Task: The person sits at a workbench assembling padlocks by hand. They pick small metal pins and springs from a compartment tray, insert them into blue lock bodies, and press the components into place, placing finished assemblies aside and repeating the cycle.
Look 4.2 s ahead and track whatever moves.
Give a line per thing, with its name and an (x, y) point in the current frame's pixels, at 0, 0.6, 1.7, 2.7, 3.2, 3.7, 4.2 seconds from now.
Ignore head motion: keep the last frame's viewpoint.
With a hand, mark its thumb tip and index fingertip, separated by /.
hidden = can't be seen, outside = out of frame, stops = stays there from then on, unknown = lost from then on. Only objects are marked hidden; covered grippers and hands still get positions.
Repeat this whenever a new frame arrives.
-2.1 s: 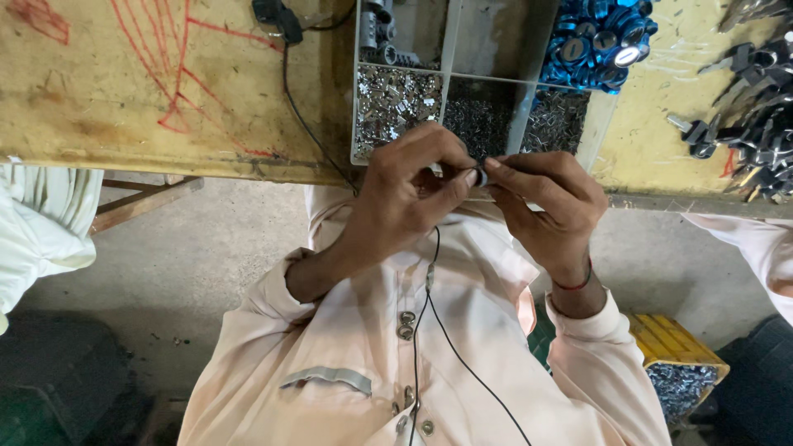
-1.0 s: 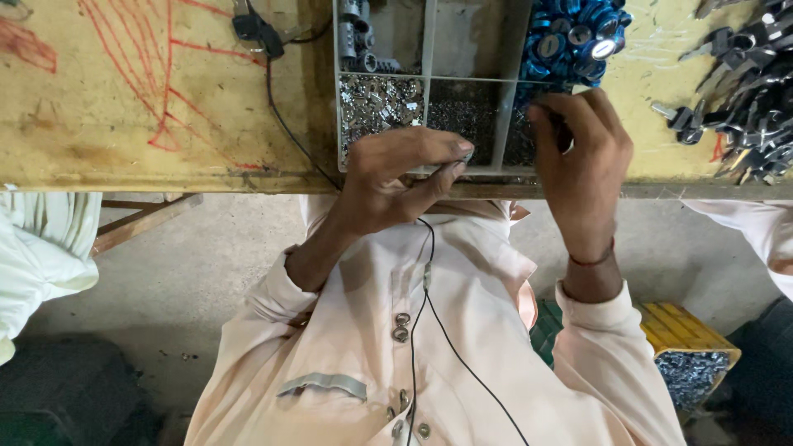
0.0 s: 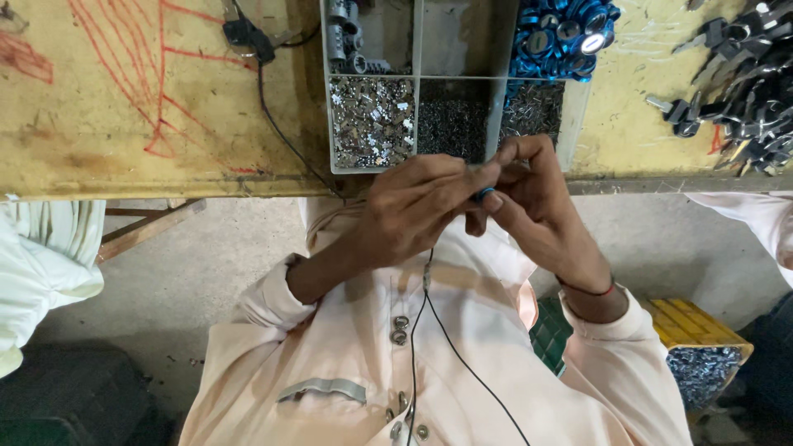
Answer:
blue lock cap: (483, 193) (471, 167) hidden hidden hidden hidden hidden
black-headed keys: hidden (710, 117) (494, 194) hidden hidden hidden hidden
left hand: (487, 205)/(491, 166) (464, 172)/(472, 150) (478, 205)/(487, 180) (395, 135)/(384, 137) (397, 142)/(384, 138) (401, 141)/(384, 140) (388, 141)/(385, 137)
right hand: (489, 196)/(499, 163) (668, 117)/(691, 116) (504, 189)/(499, 136) (457, 140)/(466, 130) (453, 137)/(466, 126) (459, 128)/(467, 117) (462, 135)/(469, 122)

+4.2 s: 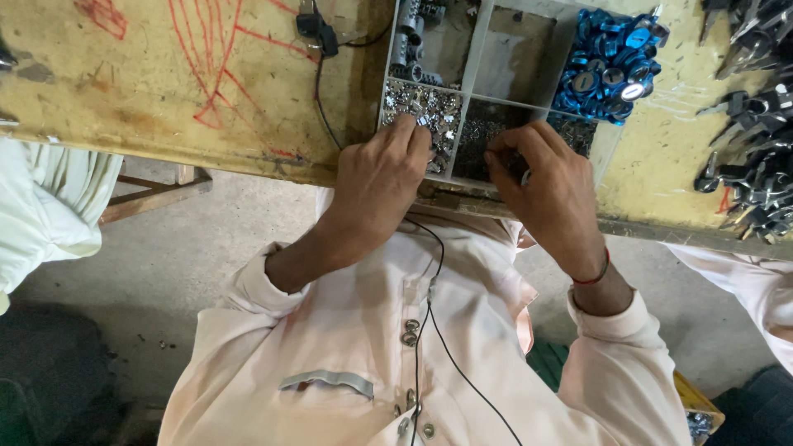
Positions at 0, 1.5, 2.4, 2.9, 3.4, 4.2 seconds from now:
left hand: (417, 151)/(416, 147) (459, 165)/(467, 151) (480, 171)/(486, 153) (481, 163)/(485, 150) (479, 171)/(488, 159) (479, 154)/(482, 140)
right hand: (490, 157)/(500, 146) (512, 161)/(507, 161) (507, 165)/(503, 163) (495, 170)/(504, 156) (509, 180)/(512, 174) (484, 164)/(499, 154)

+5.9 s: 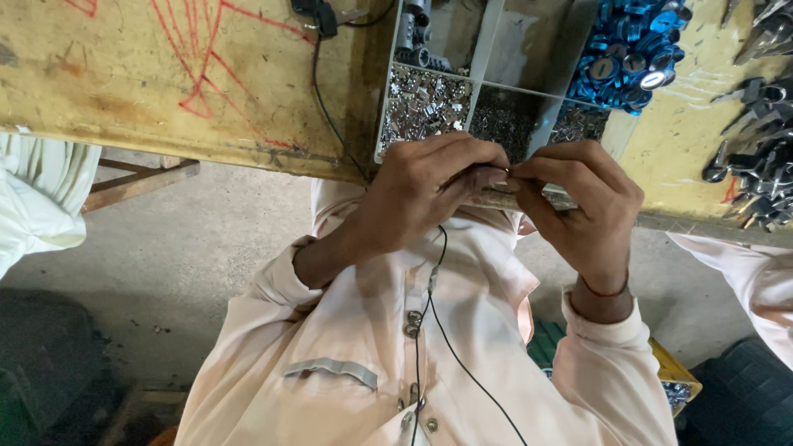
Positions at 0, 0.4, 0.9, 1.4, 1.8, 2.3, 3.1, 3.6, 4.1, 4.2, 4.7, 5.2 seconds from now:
grey lock cylinder: hidden hidden hidden hidden hidden hidden hidden (496, 36) (514, 175) (511, 173) (499, 176) (504, 162)
small metal lock piece: (509, 172) (509, 181) (512, 167) (520, 186) (522, 189) (519, 184) (496, 189) (497, 191) (502, 175) (499, 177) hidden hidden
left hand: (501, 179)/(500, 158) (499, 187)/(504, 172) (500, 172)/(505, 159) (513, 190)/(516, 175) (511, 192)/(516, 183) (506, 185)/(513, 175) (482, 191)/(492, 184) (487, 190)/(492, 183) (491, 177)/(488, 171) (492, 179)/(485, 177) (496, 179)/(482, 173) (493, 173)/(498, 159)
right hand: (516, 181)/(530, 168) (517, 186)/(523, 150) (561, 154)/(575, 147) (564, 163)/(574, 161) (521, 201)/(530, 194) (520, 194)/(531, 192) (512, 84)/(518, 66) (494, 63)/(503, 33) (523, 184)/(519, 163) (530, 175)/(524, 152) (527, 190)/(514, 166) (666, 70)/(671, 65)

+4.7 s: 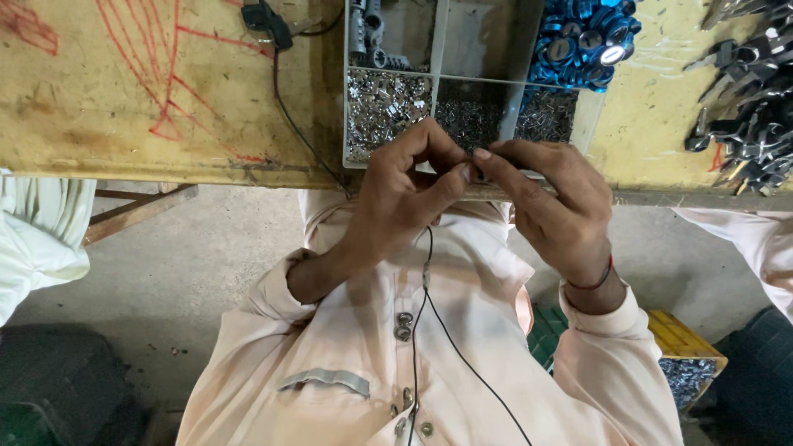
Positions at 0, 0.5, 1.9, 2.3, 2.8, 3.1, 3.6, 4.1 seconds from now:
grey lock cylinder: (475, 167) (478, 153) (495, 199) (473, 160) (475, 157) hidden hidden hidden
blue lock cap: hidden (620, 26) (511, 200) (491, 163) (493, 160) (513, 177) (500, 188) hidden
black-headed keys: hidden hidden hidden hidden (724, 99) (558, 185) (543, 196) (726, 118)
left hand: (472, 171)/(458, 166) (469, 166)/(472, 151) (500, 208)/(510, 183) (487, 177)/(492, 151) (488, 169)/(495, 146) (503, 188)/(517, 159) (488, 197)/(503, 172) (482, 169)/(485, 122)
right hand: (505, 179)/(486, 156) (630, 43)/(633, 37) (517, 211)/(521, 158) (699, 95)/(702, 84) (677, 91)/(697, 88) (557, 181)/(554, 158) (545, 190)/(540, 152) (671, 125)/(739, 72)

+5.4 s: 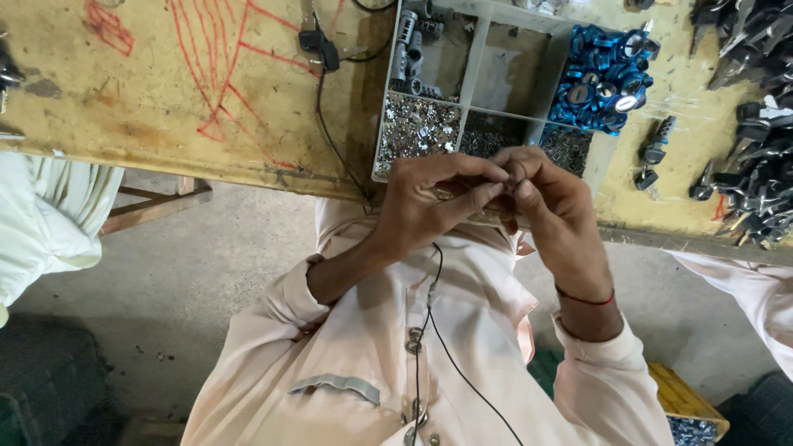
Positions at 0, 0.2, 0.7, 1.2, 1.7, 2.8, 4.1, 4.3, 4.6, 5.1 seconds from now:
small metal lock piece: (509, 183) (508, 185) (506, 187) (502, 188) (496, 182) (494, 190) (489, 222) (493, 232) (492, 233) (483, 204)
left hand: (490, 189)/(496, 173) (489, 189)/(497, 175) (490, 191)/(497, 177) (489, 192)/(497, 176) (486, 184)/(492, 170) (484, 189)/(488, 178) (486, 223)/(495, 214) (485, 233)/(495, 225) (481, 231)/(492, 221) (473, 206)/(478, 200)
right hand: (517, 179)/(506, 184) (517, 184)/(501, 190) (520, 187)/(497, 178) (513, 192)/(502, 188) (504, 181)/(510, 167) (558, 179)/(568, 176) (495, 225)/(506, 221) (496, 239)/(510, 232) (497, 234)/(509, 216) unknown

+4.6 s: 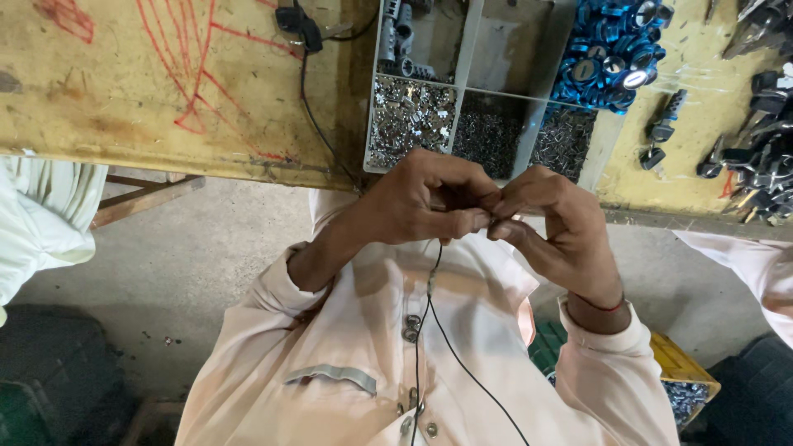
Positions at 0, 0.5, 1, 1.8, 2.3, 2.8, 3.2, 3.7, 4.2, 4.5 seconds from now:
grey lock cylinder: hidden hidden (505, 186) (500, 193) (500, 209) (500, 198) (497, 203) (500, 187) (492, 158) (490, 170)
small metal lock piece: (491, 219) (481, 189) (489, 188) (492, 184) (489, 197) (489, 186) (486, 188) hidden hidden hidden
left hand: (480, 217)/(491, 207) (471, 192)/(476, 185) (474, 185)/(482, 177) (492, 197)/(481, 190) (489, 213)/(476, 205) (491, 204)/(474, 197) (485, 208)/(472, 202) (503, 194)/(489, 185) (486, 180)/(488, 157) (480, 183)/(482, 167)

